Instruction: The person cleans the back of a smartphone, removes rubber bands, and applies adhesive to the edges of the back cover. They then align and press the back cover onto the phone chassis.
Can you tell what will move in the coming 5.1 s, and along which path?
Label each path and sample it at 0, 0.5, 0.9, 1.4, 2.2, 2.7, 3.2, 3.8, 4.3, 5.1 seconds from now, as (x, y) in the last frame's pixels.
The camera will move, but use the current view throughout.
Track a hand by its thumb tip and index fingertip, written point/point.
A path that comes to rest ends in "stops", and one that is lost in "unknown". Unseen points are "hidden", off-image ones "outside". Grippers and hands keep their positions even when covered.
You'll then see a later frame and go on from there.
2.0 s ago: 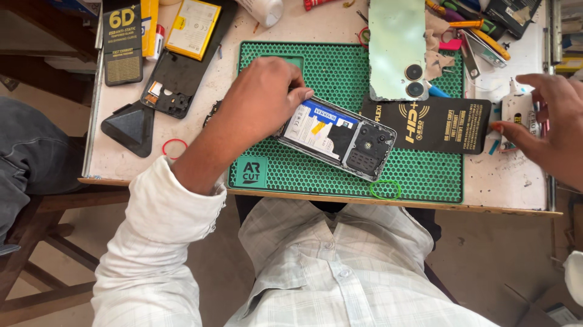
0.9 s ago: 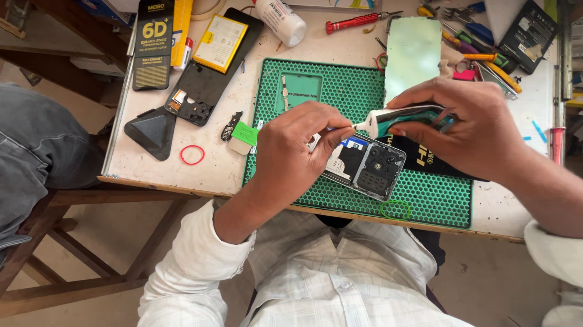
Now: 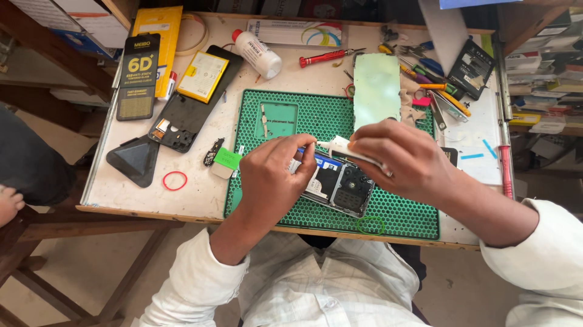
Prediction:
white and teal glue tube: (357, 153) (361, 141) (362, 145) (363, 140) (362, 146) (356, 153) (346, 157) (347, 153) (345, 157) (357, 153)
left hand: (310, 147)/(310, 140) (321, 154)/(320, 145) (315, 148)/(323, 145) (303, 148)/(309, 146) (316, 151)/(313, 141) (327, 157)/(326, 140) (322, 157)/(325, 146) (339, 172)/(334, 135) (335, 177)/(333, 148) (348, 185)/(337, 139)
right hand: (351, 161)/(356, 142) (364, 148)/(367, 131) (366, 144)/(360, 126) (371, 136)/(363, 123) (367, 144)/(363, 127) (362, 151)/(352, 135) (365, 151)/(348, 139) (357, 153)/(349, 132) (367, 163)/(344, 139) (367, 155)/(360, 142)

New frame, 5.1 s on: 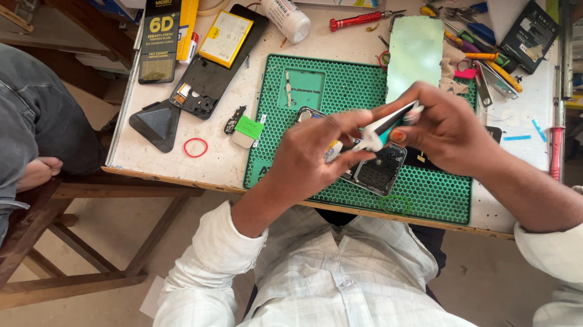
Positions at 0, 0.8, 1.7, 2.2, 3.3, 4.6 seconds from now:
white and teal glue tube: (386, 126) (330, 127) (350, 144) (498, 40) hidden (397, 136)
mint green phone back cover: (414, 62) (414, 62) (414, 62) (414, 62) (408, 8) (387, 80)
left hand: (373, 159)/(367, 109) (319, 167)/(294, 137) (319, 170)/(296, 133) (339, 92)/(361, 71) (420, 69)/outside (366, 48)/(417, 68)
right hand: (396, 130)/(389, 115) (331, 135)/(325, 119) (349, 154)/(349, 134) (503, 52)/(495, 48) (575, 41)/(546, 42) (389, 139)/(411, 118)

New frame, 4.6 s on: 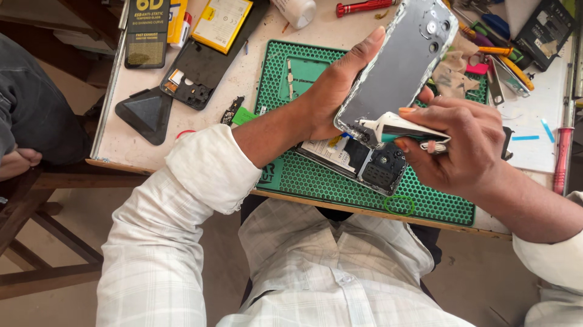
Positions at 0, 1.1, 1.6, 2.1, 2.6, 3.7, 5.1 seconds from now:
white and teal glue tube: (404, 131) (401, 132) (406, 129) (404, 133) (427, 115) (432, 96) hidden
mint green phone back cover: (397, 71) (405, 87) (405, 87) (405, 86) (387, 74) (375, 94) (374, 106)
left hand: (374, 34)/(426, 58) (387, 47)/(425, 75) (387, 52)/(418, 59) (390, 55)/(426, 74) (367, 25)/(425, 52) (378, 39)/(422, 80) (378, 53)/(417, 94)
right hand: (395, 134)/(419, 113) (390, 143)/(418, 121) (398, 138)/(424, 115) (396, 142)/(423, 118) (419, 121)/(437, 92) (429, 101)/(444, 73) (428, 74)/(424, 68)

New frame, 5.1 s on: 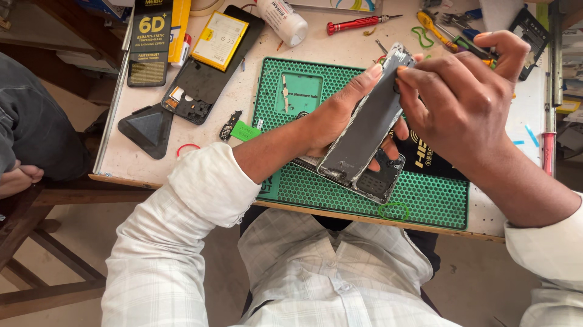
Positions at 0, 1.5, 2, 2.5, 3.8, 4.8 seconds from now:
mint green phone back cover: (367, 115) (371, 122) (363, 123) (364, 116) (351, 133) (353, 134)
left hand: (369, 66)/(407, 104) (373, 69)/(409, 110) (369, 61)/(409, 101) (365, 54)/(405, 95) (374, 111)/(395, 96) (367, 119)/(386, 77)
right hand: (416, 85)/(413, 80) (413, 69)/(423, 62) (413, 75)/(419, 68) (420, 60)/(406, 53) (391, 85)/(401, 76) (368, 101)/(366, 78)

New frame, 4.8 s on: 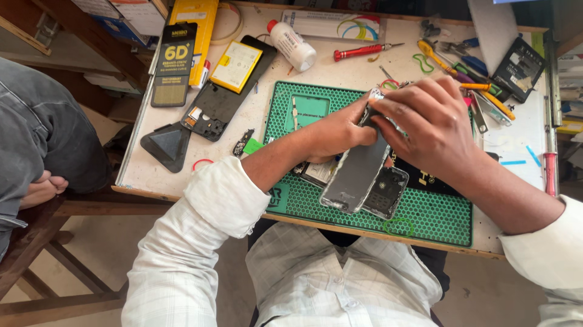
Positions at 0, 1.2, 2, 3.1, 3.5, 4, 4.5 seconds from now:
mint green phone back cover: (362, 153) (343, 111) (367, 77) (345, 57) (351, 62) (337, 53) (351, 59)
left hand: (375, 138)/(393, 98) (389, 171)/(401, 110) (379, 114)/(398, 83) (369, 86)/(383, 60) (374, 95)/(388, 69) (364, 85)/(376, 56) (372, 96)/(390, 72)
right hand: (376, 121)/(373, 100) (404, 117)/(406, 112) (402, 108)/(405, 100) (390, 76)/(390, 68) (397, 79)/(400, 75) (401, 75)/(388, 80) (396, 88)/(392, 85)

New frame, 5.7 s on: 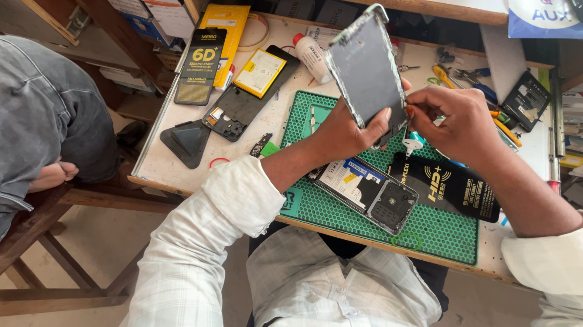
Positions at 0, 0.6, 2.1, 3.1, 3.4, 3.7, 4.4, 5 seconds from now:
mint green phone back cover: (367, 77) (369, 78) (361, 87) (358, 91) (357, 90) (357, 91) (354, 95) (366, 130)
left hand: (385, 114)/(404, 88) (384, 113)/(402, 86) (391, 126)/(358, 113) (400, 137)/(380, 120) (401, 139)/(385, 120) (400, 139)/(385, 118) (389, 128)/(376, 81) (399, 120)/(387, 104)
right hand: (411, 113)/(408, 102) (414, 109)/(420, 109) (402, 111)/(397, 95) (402, 111)/(396, 98) (402, 112)/(397, 98) (401, 112)/(396, 99) (399, 115)/(393, 103) (397, 121)/(399, 113)

